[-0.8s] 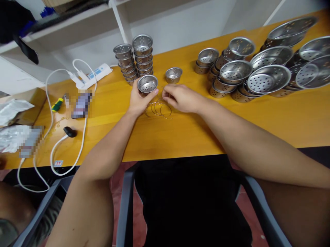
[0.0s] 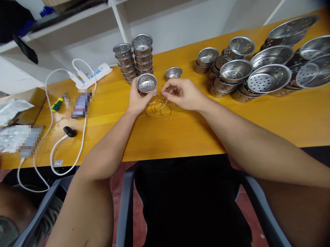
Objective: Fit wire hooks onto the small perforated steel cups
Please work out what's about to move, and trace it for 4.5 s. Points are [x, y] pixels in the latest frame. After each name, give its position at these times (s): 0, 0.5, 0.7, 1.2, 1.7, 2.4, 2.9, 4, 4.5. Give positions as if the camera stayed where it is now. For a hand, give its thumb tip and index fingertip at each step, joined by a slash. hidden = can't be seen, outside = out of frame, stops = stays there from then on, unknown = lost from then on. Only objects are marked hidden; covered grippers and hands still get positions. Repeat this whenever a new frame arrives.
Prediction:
small perforated steel cup: [146, 84] [146, 87] [149, 86] [156, 90] stops
curved thin wire hook: [166, 100] [166, 78] [165, 83] [166, 84] [163, 86] [161, 91] [159, 93] hidden hidden
left hand: [156, 91]/[145, 78] [159, 93]/[145, 78] [163, 96]/[149, 77] [169, 102]/[156, 80] [165, 95]/[160, 87] [168, 103]/[160, 88] [167, 103]/[159, 88] [165, 101]/[156, 81] [165, 106]/[158, 82]
right hand: [158, 96]/[162, 95] [160, 82]/[165, 83] [158, 84]/[162, 85] [163, 86]/[161, 84] [157, 83]/[160, 88] [155, 96]/[164, 92] [153, 97]/[162, 94] [154, 104]/[153, 97] [154, 106]/[162, 98]

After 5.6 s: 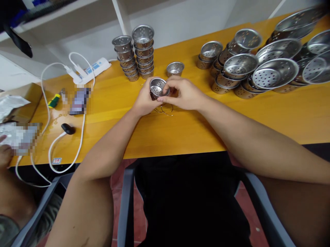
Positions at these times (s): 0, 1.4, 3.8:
small perforated steel cup: [158, 89] [160, 90] [215, 43]
left hand: [168, 101]/[160, 80] [166, 104]/[163, 82] [160, 93]/[155, 75]
right hand: [155, 103]/[164, 96] [155, 105]/[165, 99] [176, 78]/[174, 76]

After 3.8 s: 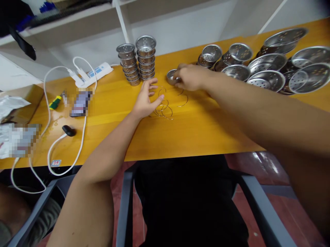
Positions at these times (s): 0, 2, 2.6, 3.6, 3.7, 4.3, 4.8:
small perforated steel cup: [173, 76] [146, 85] [155, 90] [161, 93] [161, 92] [156, 92] [156, 92]
curved thin wire hook: hidden [159, 106] [171, 84] [178, 76] [182, 71] [177, 77] [175, 79]
left hand: [161, 98]/[157, 81] [152, 88]/[143, 77] [162, 102]/[156, 81] [166, 108]/[163, 85] [166, 108]/[162, 84] [166, 105]/[159, 85] [166, 104]/[157, 82]
right hand: [176, 84]/[174, 82] [160, 105]/[158, 107] [170, 72]/[172, 77] [175, 67]/[177, 74] [177, 66]/[179, 71] [172, 71]/[175, 76] [169, 75]/[171, 77]

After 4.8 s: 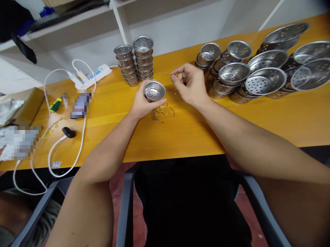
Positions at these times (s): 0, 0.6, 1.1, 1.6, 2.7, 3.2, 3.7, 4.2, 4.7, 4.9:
small perforated steel cup: [154, 92] [158, 92] [160, 92] [156, 93] [156, 91] [153, 88] [166, 87] [186, 83] [205, 80] [205, 80]
curved thin wire hook: [173, 78] [168, 85] [167, 88] [162, 91] [164, 87] hidden hidden hidden hidden hidden
left hand: [164, 104]/[155, 82] [168, 109]/[157, 81] [170, 107]/[160, 83] [165, 103]/[160, 88] [164, 101]/[157, 83] [161, 100]/[153, 78] [165, 105]/[155, 78] [162, 102]/[156, 81] stops
right hand: [166, 75]/[169, 77] [158, 88]/[165, 88] [157, 88]/[163, 85] [161, 96]/[164, 92] [153, 97]/[162, 84] [153, 105]/[153, 94] [161, 98]/[159, 75] [176, 86]/[179, 75] [168, 87]/[169, 75] [160, 79]/[162, 59]

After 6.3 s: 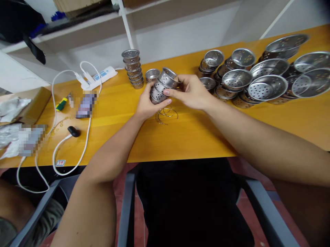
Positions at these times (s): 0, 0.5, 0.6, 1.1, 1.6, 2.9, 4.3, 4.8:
small perforated steel cup: [168, 78] [173, 79] [174, 79] [184, 73] [182, 75] [180, 80] stops
small perforated steel cup: [162, 87] [164, 86] [165, 87] [174, 81] [172, 84] [165, 101] [152, 89] [152, 89]
small perforated steel cup: [157, 95] [157, 95] [157, 96] [129, 86] [131, 89] stops
curved thin wire hook: hidden hidden hidden hidden hidden hidden [168, 102] [171, 91]
left hand: [170, 103]/[158, 83] [168, 102]/[164, 89] [168, 103]/[165, 89] [136, 86]/[122, 81] [140, 82]/[120, 70] [174, 110]/[166, 97] [161, 94]/[152, 85] [162, 97]/[151, 82]
right hand: [163, 94]/[168, 91] [169, 95]/[167, 90] [171, 94]/[169, 90] [171, 87]/[175, 85] [169, 89]/[173, 85] [177, 87]/[176, 85] [169, 105]/[168, 107] [169, 87]/[174, 90]

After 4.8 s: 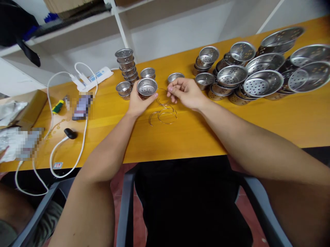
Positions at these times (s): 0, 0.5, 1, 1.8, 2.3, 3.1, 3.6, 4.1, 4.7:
small perforated steel cup: [147, 89] [150, 90] [156, 94] [158, 95] [151, 91] [154, 90] [158, 96] stops
curved thin wire hook: [166, 91] [169, 91] [169, 89] [169, 94] [171, 85] [166, 84] [166, 90] [166, 91] [162, 97]
left hand: [157, 96]/[146, 81] [160, 99]/[149, 80] [164, 108]/[159, 88] [166, 108]/[160, 87] [162, 102]/[150, 83] [165, 104]/[154, 81] [169, 109]/[159, 89] [171, 109]/[161, 90] [168, 107]/[160, 92]
right hand: [163, 86]/[169, 89] [170, 77]/[174, 79] [165, 87]/[170, 82] [165, 96]/[165, 94] [165, 83]/[169, 83] [161, 86]/[164, 87] [162, 93]/[162, 92] [159, 91]/[161, 90] [159, 100]/[164, 97]

